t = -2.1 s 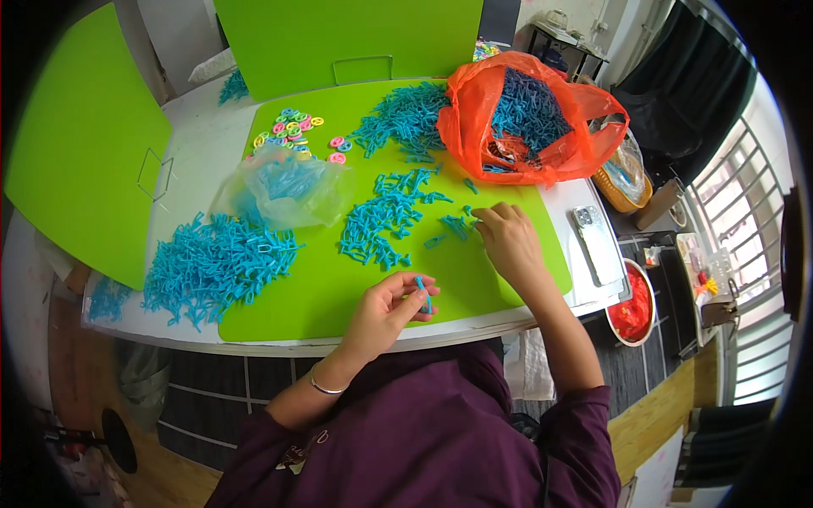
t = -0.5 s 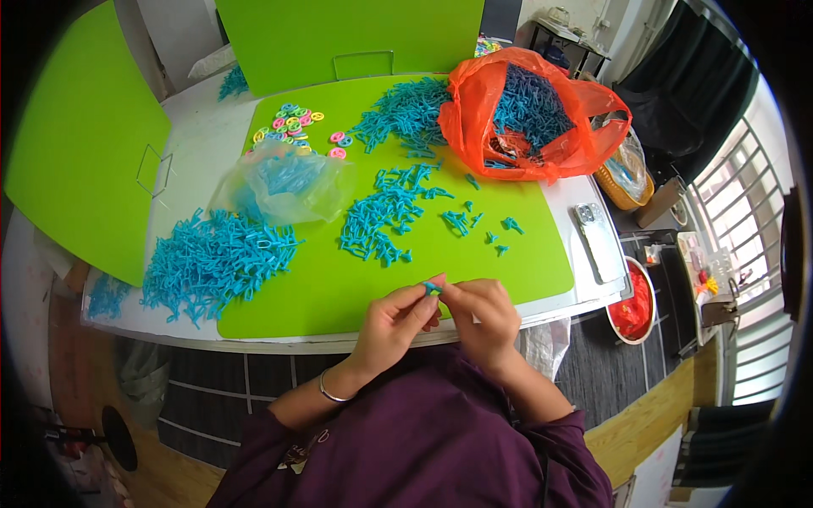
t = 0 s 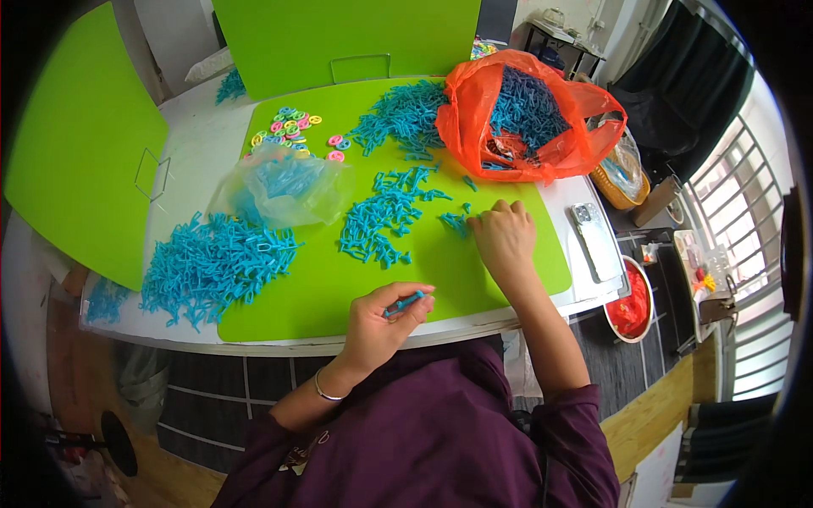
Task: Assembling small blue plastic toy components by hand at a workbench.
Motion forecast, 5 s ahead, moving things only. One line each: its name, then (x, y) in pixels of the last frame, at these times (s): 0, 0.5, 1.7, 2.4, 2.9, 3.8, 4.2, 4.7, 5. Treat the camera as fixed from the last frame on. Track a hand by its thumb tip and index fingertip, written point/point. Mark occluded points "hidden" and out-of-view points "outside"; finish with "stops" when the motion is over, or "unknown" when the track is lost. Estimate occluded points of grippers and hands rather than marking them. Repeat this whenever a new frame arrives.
blue plastic looped piece: (404, 304) (411, 309) (416, 308) (442, 300) (417, 279) (428, 283) stops
blue plastic cross-shaped piece: hidden (454, 254) (436, 301) (437, 283) (415, 256) (422, 265) (419, 262) (419, 264) (423, 268)
small blue plastic peg: (490, 239) (490, 239) (490, 239) (490, 239) (472, 253) (435, 282) (438, 282) (434, 289) (433, 289)
left hand: (423, 300)/(426, 289) (433, 313)/(436, 299) (429, 315)/(424, 309) (435, 309)/(448, 302) (408, 280)/(422, 274) (415, 287)/(424, 274) stops
right hand: (477, 222)/(490, 226) (462, 258)/(457, 252) (440, 305)/(440, 303) (455, 279)/(447, 279) (494, 241)/(497, 232) (439, 294)/(440, 279) (436, 289)/(438, 269) (442, 287)/(439, 277) (441, 288)/(440, 280)

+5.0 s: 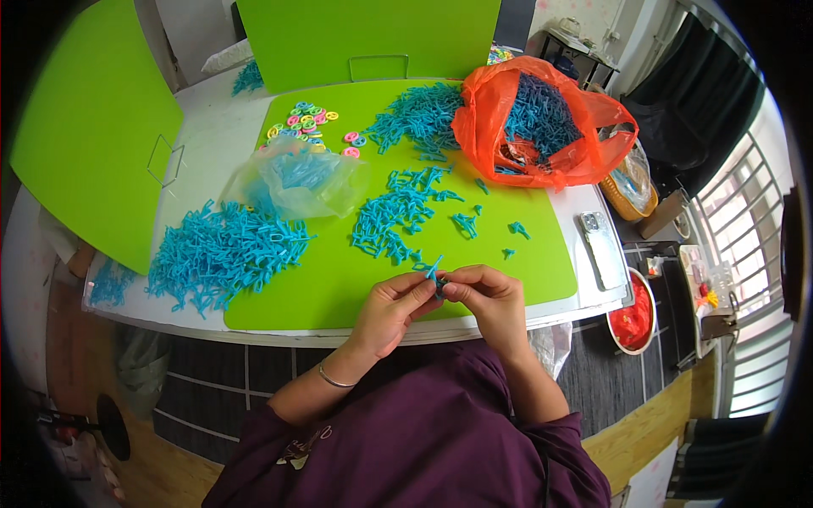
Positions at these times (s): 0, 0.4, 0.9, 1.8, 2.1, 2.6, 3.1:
blue plastic cross-shaped piece: (433, 267) (430, 268) (438, 283) hidden hidden hidden hidden
blue plastic looped piece: hidden hidden hidden hidden hidden (446, 265) (421, 279)
left hand: (425, 287)/(436, 274) (425, 286)/(436, 275) (429, 296)/(430, 291) (257, 240)/(242, 211) (293, 245)/(282, 208) (431, 287)/(431, 263) (422, 281)/(432, 267)
right hand: (450, 288)/(449, 280) (451, 292)/(451, 285) (446, 306)/(448, 299) (473, 211)/(471, 203) (470, 189)/(471, 181) (466, 271)/(465, 261) (460, 194)/(458, 181)

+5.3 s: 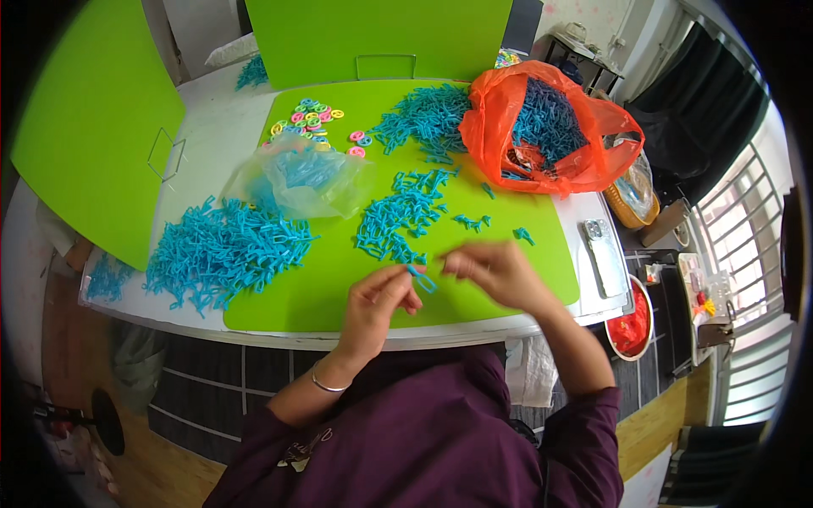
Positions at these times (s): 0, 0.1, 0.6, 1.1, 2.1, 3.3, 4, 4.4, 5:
blue plastic looped piece: (422, 278) (412, 280) (412, 298) (424, 316) (432, 291) (444, 312) (444, 281) (439, 277) (446, 285)
blue plastic cross-shaped piece: hidden hidden (455, 174) (481, 229) (485, 280) (448, 314) (446, 256) (439, 253) (444, 264)
small blue plastic peg: hidden hidden hidden hidden (488, 222) (488, 222) (494, 232) (497, 237) (458, 287)
left hand: (404, 279)/(417, 271) (394, 275)/(411, 271) (421, 298)/(427, 294) (439, 318)/(440, 307) (441, 304)/(443, 297) (442, 310)/(439, 310) (431, 281)/(440, 281) (424, 276)/(439, 274) (434, 284)/(447, 276)
right hand: (451, 265)/(446, 264) (472, 191)/(471, 188) (466, 177)/(467, 173) (496, 239)/(487, 227) (487, 283)/(479, 275) (457, 309)/(453, 308) (468, 233)/(461, 236) (502, 236)/(500, 228) (464, 288)/(457, 280)

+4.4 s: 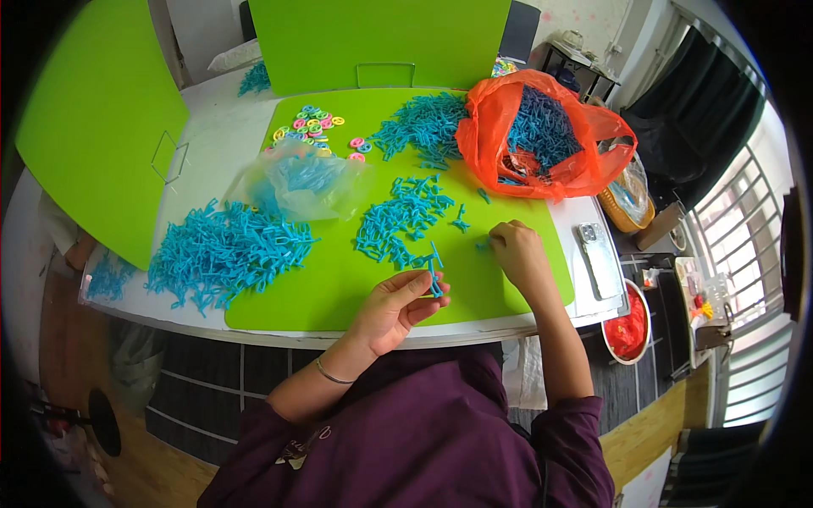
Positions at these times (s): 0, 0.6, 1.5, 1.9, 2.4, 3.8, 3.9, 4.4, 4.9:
blue plastic cross-shaped piece: (434, 255) (439, 265) (438, 274) (440, 274) (440, 284) hidden hidden hidden hidden
small blue plastic peg: (490, 240) (452, 286) (449, 295) (449, 296) (449, 300) hidden hidden hidden hidden
blue plastic looped piece: hidden hidden hidden hidden hidden (449, 199) (450, 197) (420, 257) (424, 253)
left hand: (420, 277)/(434, 275) (429, 284)/(442, 277) (430, 289)/(439, 280) (429, 293)/(436, 283) (433, 299)/(438, 291) (238, 232)/(229, 206) (239, 234)/(231, 205) (421, 256)/(425, 247) (423, 240)/(435, 246)
right hand: (496, 239)/(493, 232) (458, 288)/(451, 280) (458, 293)/(456, 290) (459, 296)/(455, 293) (457, 300)/(454, 298) (458, 203)/(459, 195) (458, 203)/(459, 197) (442, 269)/(444, 262) (481, 192)/(482, 189)

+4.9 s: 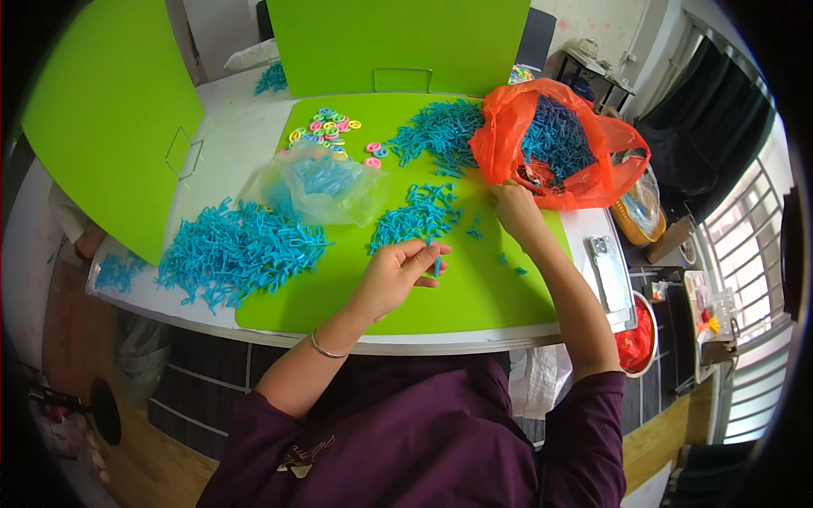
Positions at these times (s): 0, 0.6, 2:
blue plastic looped piece: (436, 259) (441, 291) (443, 315)
short blue plastic pin: (495, 194) hidden (453, 300)
left hand: (435, 247)/(447, 253) (434, 279)/(453, 278) (440, 303)/(453, 300)
right hand: (493, 199)/(495, 197) (495, 268)/(494, 254) (466, 308)/(471, 304)

